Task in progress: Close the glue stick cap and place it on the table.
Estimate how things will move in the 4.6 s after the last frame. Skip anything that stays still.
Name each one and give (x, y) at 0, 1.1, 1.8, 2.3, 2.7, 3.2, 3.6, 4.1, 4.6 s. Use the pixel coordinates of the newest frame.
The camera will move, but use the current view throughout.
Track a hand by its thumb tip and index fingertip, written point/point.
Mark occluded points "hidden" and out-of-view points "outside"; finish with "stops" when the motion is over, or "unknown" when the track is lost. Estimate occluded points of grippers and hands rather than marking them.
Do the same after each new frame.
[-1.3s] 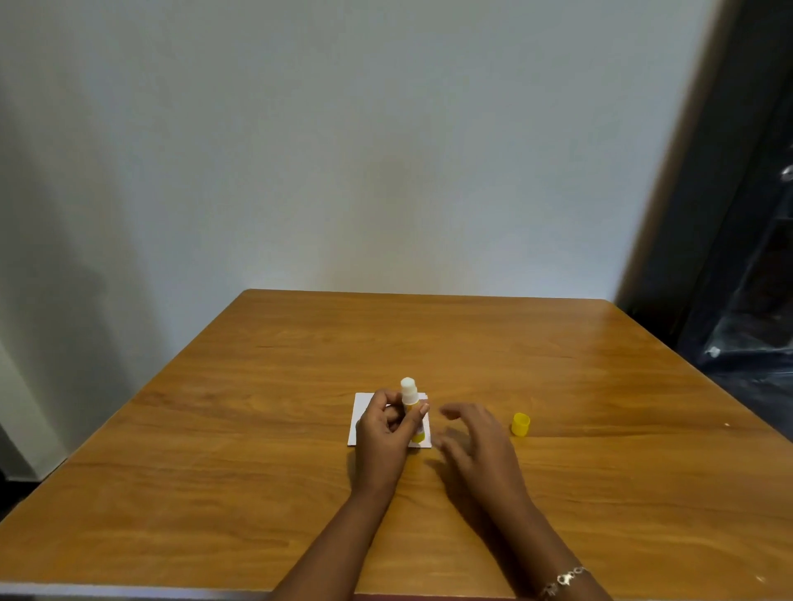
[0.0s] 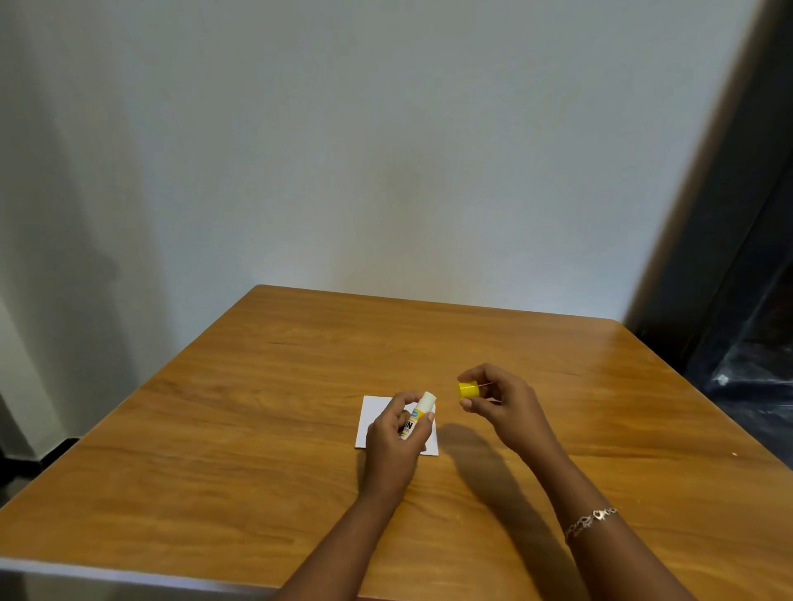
white and yellow glue stick: (418, 415) (420, 416) (422, 416) (421, 421) (422, 421) (432, 439) (439, 446) (443, 450) (430, 442)
yellow glue stick cap: (468, 389) (444, 392) (442, 391) (439, 402) (437, 402) (438, 416) (445, 428) (455, 445) (472, 426)
left hand: (429, 413)/(431, 399) (433, 415)/(426, 401) (434, 412)/(427, 402) (440, 416)/(429, 407) (438, 417)/(431, 407) (453, 434)/(447, 432) (440, 437)/(434, 424) (463, 449)/(454, 458) (440, 436)/(434, 436)
right hand: (459, 399)/(458, 382) (443, 400)/(433, 382) (446, 395)/(430, 382) (444, 401)/(424, 394) (435, 397)/(426, 393) (437, 417)/(425, 403) (444, 413)/(434, 412) (447, 433)/(464, 440) (431, 402)/(450, 434)

